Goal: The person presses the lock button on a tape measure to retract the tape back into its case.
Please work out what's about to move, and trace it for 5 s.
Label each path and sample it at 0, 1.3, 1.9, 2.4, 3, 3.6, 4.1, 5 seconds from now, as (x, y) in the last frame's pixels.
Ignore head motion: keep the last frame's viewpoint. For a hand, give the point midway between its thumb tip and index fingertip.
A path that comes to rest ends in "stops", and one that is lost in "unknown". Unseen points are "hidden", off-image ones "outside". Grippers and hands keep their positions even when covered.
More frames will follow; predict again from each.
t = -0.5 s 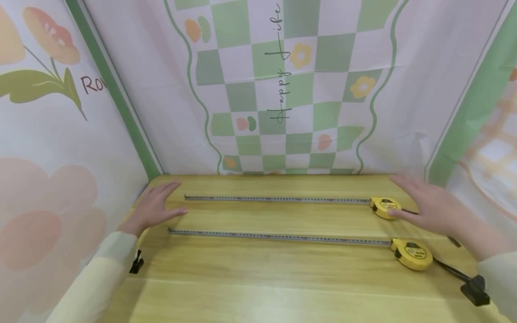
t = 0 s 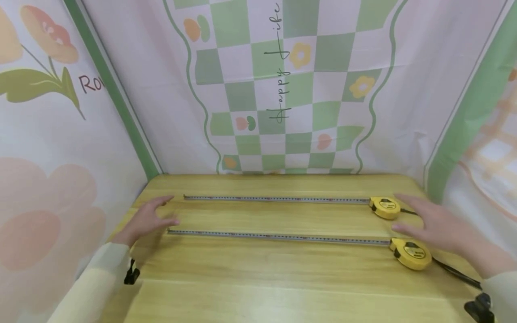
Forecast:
yellow tape measure: (411, 253) (411, 253) (406, 252) (406, 252) (405, 251) (405, 248) (406, 235) (412, 216)
left hand: (187, 208) (187, 228) (187, 233) (184, 232) (183, 232) (184, 232) (186, 230) (183, 209)
right hand: (403, 210) (403, 246) (406, 250) (406, 251) (406, 249) (409, 246) (414, 233) (414, 213)

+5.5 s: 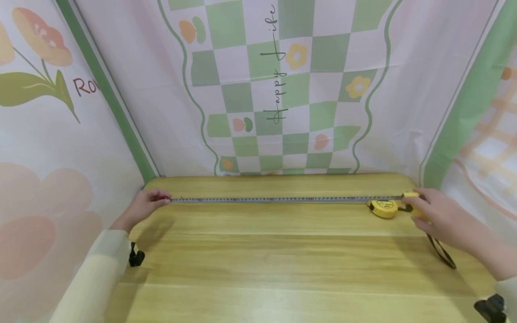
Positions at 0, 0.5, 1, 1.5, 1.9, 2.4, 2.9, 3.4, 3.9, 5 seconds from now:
left hand: (181, 200) (181, 197) (181, 197) (182, 198) (185, 197) (185, 198) (185, 198) (185, 198) (188, 197) (190, 194)
right hand: (416, 209) (420, 212) (425, 215) (422, 219) (413, 213) (418, 204) stops

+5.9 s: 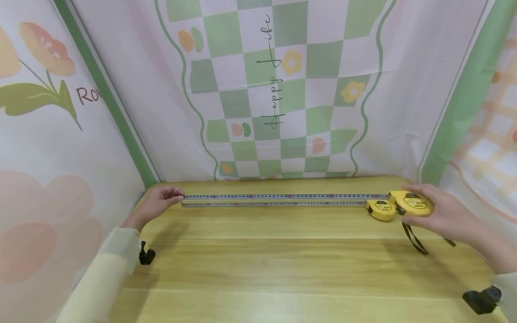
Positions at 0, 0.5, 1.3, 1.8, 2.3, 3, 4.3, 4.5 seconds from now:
yellow tape measure: (411, 203) (411, 203) (406, 200) (403, 200) (401, 200) (400, 202) (391, 200) (389, 200)
left hand: (194, 197) (196, 198) (200, 197) (201, 197) (202, 197) (203, 198) (210, 198) (211, 198)
right hand: (414, 203) (414, 203) (411, 200) (410, 199) (407, 199) (405, 202) (397, 199) (395, 199)

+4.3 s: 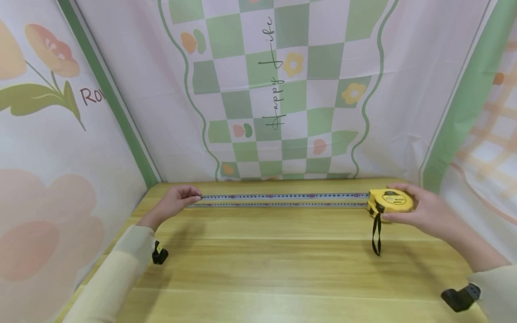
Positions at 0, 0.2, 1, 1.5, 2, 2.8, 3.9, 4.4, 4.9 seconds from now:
yellow tape measure: (392, 201) (390, 201) (381, 201) (381, 200) (381, 200) (377, 199) (373, 199) (372, 199) (369, 200)
left hand: (211, 198) (212, 198) (213, 197) (216, 196) (216, 195) (220, 195) (225, 195) stops
right hand: (398, 200) (396, 200) (388, 201) (387, 201) unknown

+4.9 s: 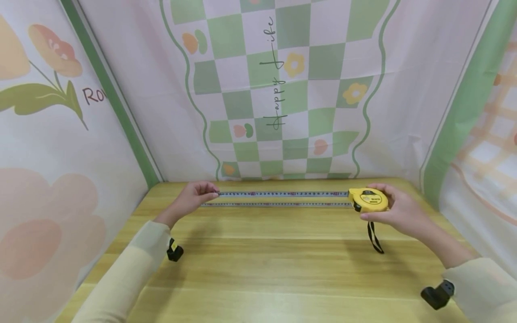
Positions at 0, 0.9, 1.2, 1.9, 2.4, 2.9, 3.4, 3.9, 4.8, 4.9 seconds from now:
yellow tape measure: (369, 200) (365, 201) (363, 201) (361, 201) (361, 201) (359, 200) (357, 200) (356, 201) stops
left hand: (229, 194) (232, 194) (233, 194) (235, 194) (236, 194) (237, 194) (238, 194) stops

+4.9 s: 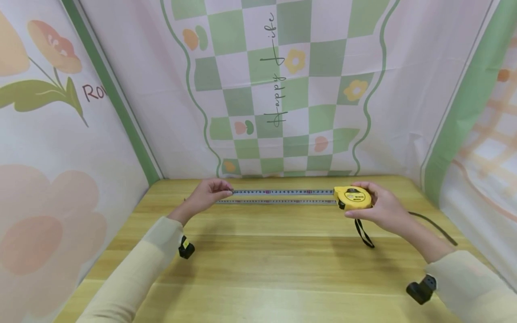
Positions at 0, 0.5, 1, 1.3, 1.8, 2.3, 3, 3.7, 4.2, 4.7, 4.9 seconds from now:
yellow tape measure: (354, 198) (351, 198) (350, 198) (348, 198) (348, 199) (346, 200) (343, 200) (339, 200) (338, 201) stops
left hand: (242, 192) (245, 192) (245, 192) (246, 192) (247, 193) (248, 193) (251, 194) (252, 195) (253, 195) (257, 196) (258, 195)
right hand: (359, 198) (357, 198) (355, 198) (354, 199) (353, 199) (351, 200) (348, 200) (345, 200) (344, 202) unknown

